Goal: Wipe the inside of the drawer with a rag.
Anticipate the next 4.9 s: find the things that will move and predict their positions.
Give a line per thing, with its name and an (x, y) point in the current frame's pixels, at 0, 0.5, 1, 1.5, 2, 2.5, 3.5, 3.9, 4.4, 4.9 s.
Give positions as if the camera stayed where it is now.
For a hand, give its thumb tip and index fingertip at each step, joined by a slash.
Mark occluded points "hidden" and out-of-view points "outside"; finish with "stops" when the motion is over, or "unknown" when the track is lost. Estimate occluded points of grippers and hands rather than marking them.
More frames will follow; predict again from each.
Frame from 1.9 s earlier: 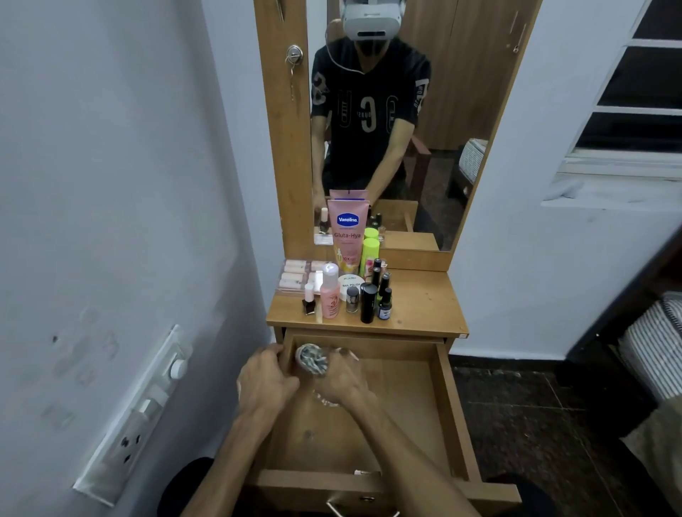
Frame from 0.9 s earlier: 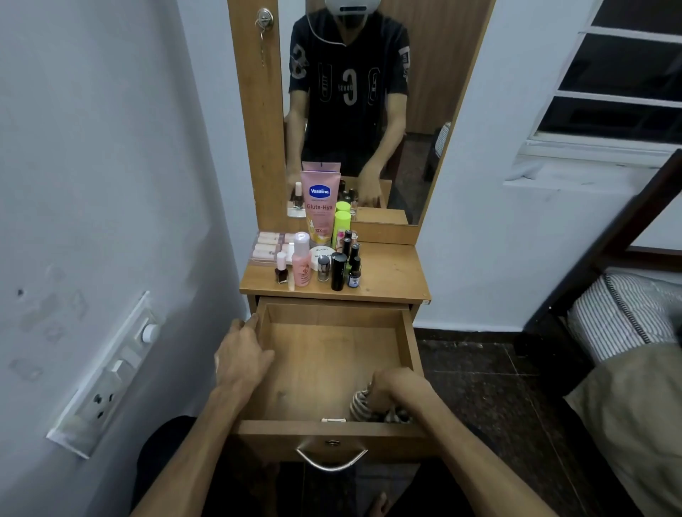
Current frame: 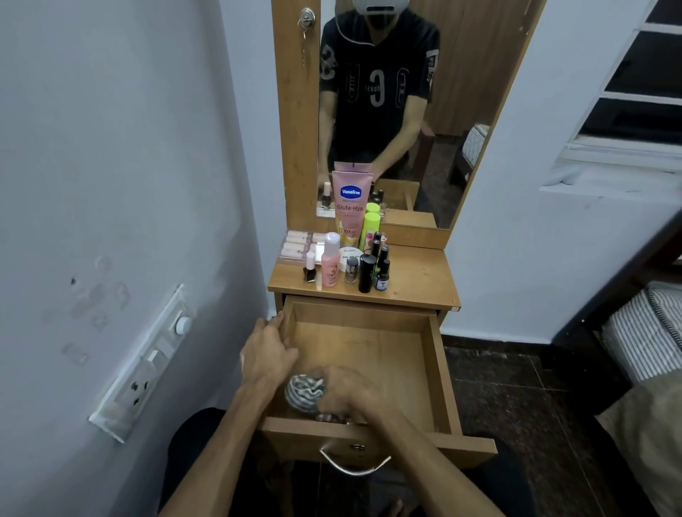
green and white checked rag: (305, 393) (407, 318) (332, 319) (294, 333) (289, 400) (398, 418) (394, 337) (399, 365) (437, 424) (444, 447)
left hand: (289, 341)/(280, 311) (286, 340)/(281, 310) (287, 335)/(279, 307) (271, 325)/(287, 315) (292, 336)/(291, 329) (303, 355)/(293, 326) (320, 364)/(325, 353) (314, 370)/(320, 360) (313, 371)/(318, 364) (304, 352)/(316, 345)
right hand: (311, 402)/(309, 388) (404, 328)/(418, 323) (335, 319)/(342, 317) (289, 317)/(292, 330) (286, 400)/(287, 385) (371, 416)/(395, 415) (404, 341)/(406, 330) (397, 361)/(415, 352) (418, 405)/(426, 411) (419, 421)/(430, 404)

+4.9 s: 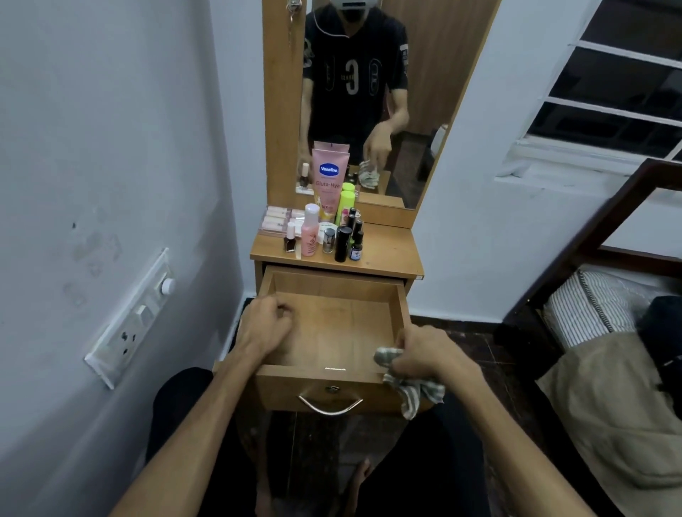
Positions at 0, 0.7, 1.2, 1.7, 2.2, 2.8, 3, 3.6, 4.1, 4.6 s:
green and white checked rag: (407, 384) (222, 381) (284, 277) (267, 318) (307, 326) (368, 288) (380, 291) (428, 378) (372, 372) (245, 370)
left hand: (285, 311)/(296, 306) (265, 301)/(279, 298) (253, 295)/(263, 296) (237, 293)/(243, 294) (276, 305)/(281, 308) (280, 321)/(290, 320) (278, 323)/(288, 322) (279, 318)/(287, 323) (275, 318)/(285, 323) (270, 318)/(281, 319)
right hand: (387, 364)/(397, 351) (237, 391)/(216, 377) (289, 282)/(284, 265) (267, 308)/(247, 304) (307, 328)/(307, 319) (381, 303)/(379, 288) (391, 305)/(390, 293) (425, 368)/(420, 359) (370, 393)/(378, 367) (247, 406)/(245, 371)

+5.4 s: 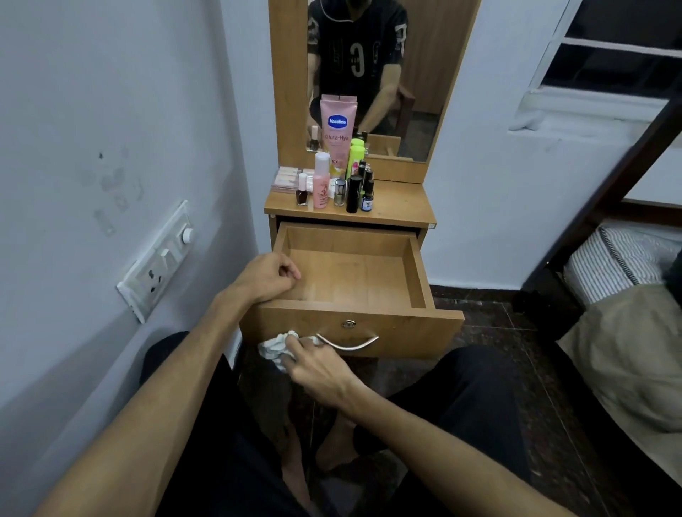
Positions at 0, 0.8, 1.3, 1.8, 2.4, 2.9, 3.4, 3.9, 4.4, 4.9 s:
green and white checked rag: (278, 349) (397, 352) (368, 302) (270, 358) (417, 245) (432, 276) (457, 304) (289, 218) (275, 249) (260, 284)
left hand: (291, 280)/(301, 281) (292, 280)/(302, 282) (292, 275)/(304, 278) (284, 273)/(300, 273) (337, 262)/(344, 264) (332, 268)/(340, 266) (316, 257)/(326, 257) (250, 241)/(259, 235) (226, 232)/(235, 230) (232, 234)/(244, 233)
right hand: (308, 379)/(296, 367) (429, 376)/(422, 370) (378, 338)/(374, 316) (293, 374)/(275, 359) (426, 246)/(417, 234) (432, 278)/(424, 273) (458, 291)/(449, 291) (307, 222)/(294, 211) (250, 272)/(263, 265) (250, 272)/(253, 278)

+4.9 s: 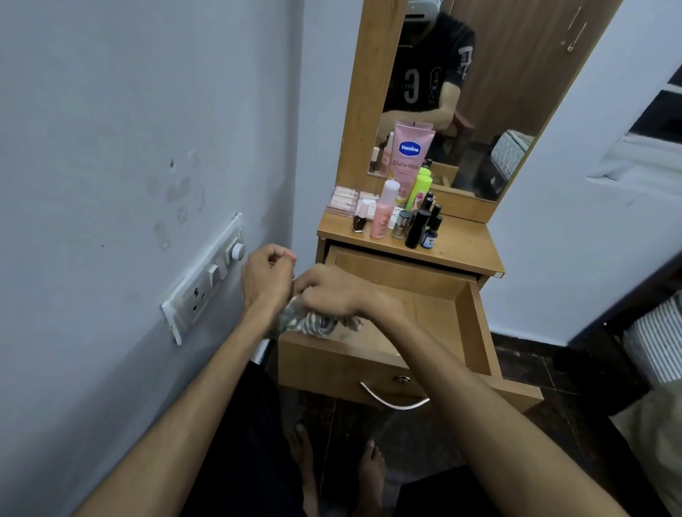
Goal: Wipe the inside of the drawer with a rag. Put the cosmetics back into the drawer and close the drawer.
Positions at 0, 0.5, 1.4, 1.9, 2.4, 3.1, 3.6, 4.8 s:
green and white checked rag: (309, 319) (376, 369) (564, 381) (494, 408) (433, 431) (339, 390) (368, 425) (464, 213)
left hand: (286, 259)/(300, 259) (354, 274)/(369, 282) (397, 327)/(398, 335) (391, 333)/(390, 340) (394, 341)/(387, 344) (360, 305)/(370, 315) (362, 310)/(370, 320) (396, 283)/(400, 287)
right hand: (301, 304)/(302, 311) (381, 361)/(373, 356) (555, 363)/(550, 344) (485, 416)/(488, 389) (437, 458)/(435, 430) (343, 403)/(335, 379) (358, 399)/(351, 375) (465, 228)/(468, 213)

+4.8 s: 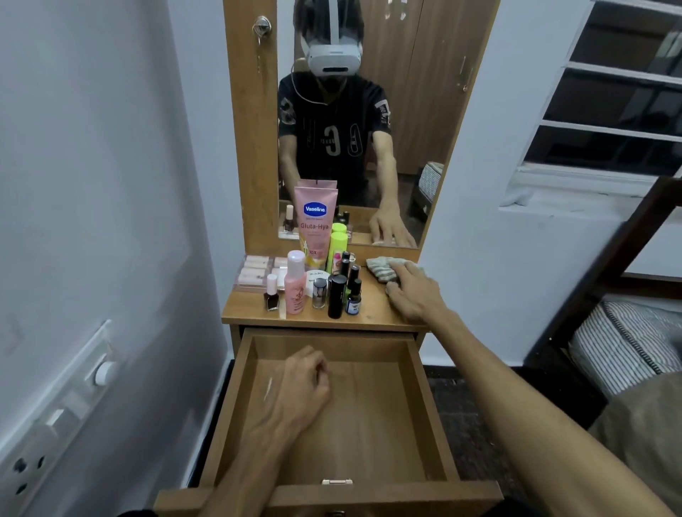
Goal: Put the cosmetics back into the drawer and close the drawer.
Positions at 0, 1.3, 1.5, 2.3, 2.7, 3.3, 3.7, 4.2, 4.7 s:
green and white checked rag: (386, 269) (425, 303) stops
small dark bottle with label: (354, 301) (395, 364) stops
black cylindrical tube: (336, 296) (336, 296) (336, 296) (335, 296) (356, 305) (397, 365) (400, 361) (400, 370) (400, 370)
green nail polish with black cap: hidden (354, 290) (354, 290) (354, 290) (354, 290) (354, 290) (354, 290) (351, 292) (388, 351)
right hand: (392, 282)/(393, 264) (399, 362)/(396, 355) (398, 353)/(400, 355) (343, 282)/(358, 272) (352, 292)/(359, 299) (396, 360)/(400, 355) (393, 357)/(399, 337) (350, 269)/(351, 260) (391, 324)/(391, 324)

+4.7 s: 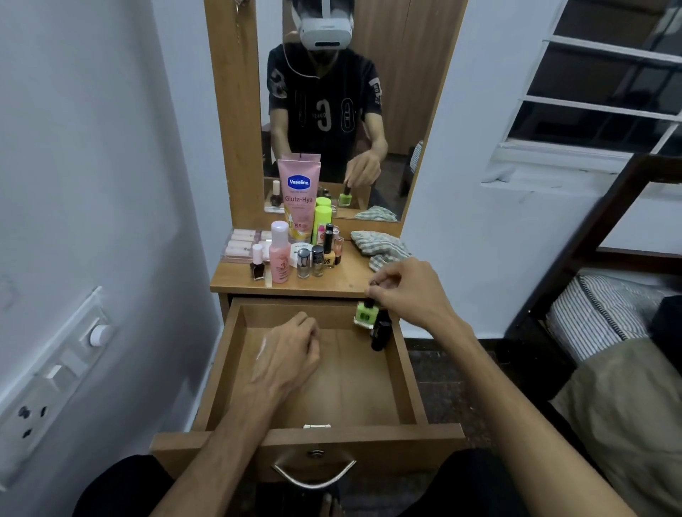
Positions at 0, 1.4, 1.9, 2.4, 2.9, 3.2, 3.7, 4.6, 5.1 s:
green nail polish with black cap: (365, 313) (382, 352) stops
yellow-orange nail polish with black cap: (329, 253) (329, 253) (326, 252) (336, 260) (382, 358) (387, 372) stops
peach lipstick with black base: (338, 250) (338, 250) (338, 250) (338, 250) (338, 250) (338, 250) (338, 250) (346, 269) (389, 374)
right hand: (370, 290)/(370, 290) (346, 255)/(339, 241) (329, 234)/(324, 233) (343, 240)/(345, 243) (384, 329)/(390, 334) (392, 353)/(399, 357) (374, 322)/(387, 324) (349, 262)/(348, 264) (389, 371)/(388, 368)

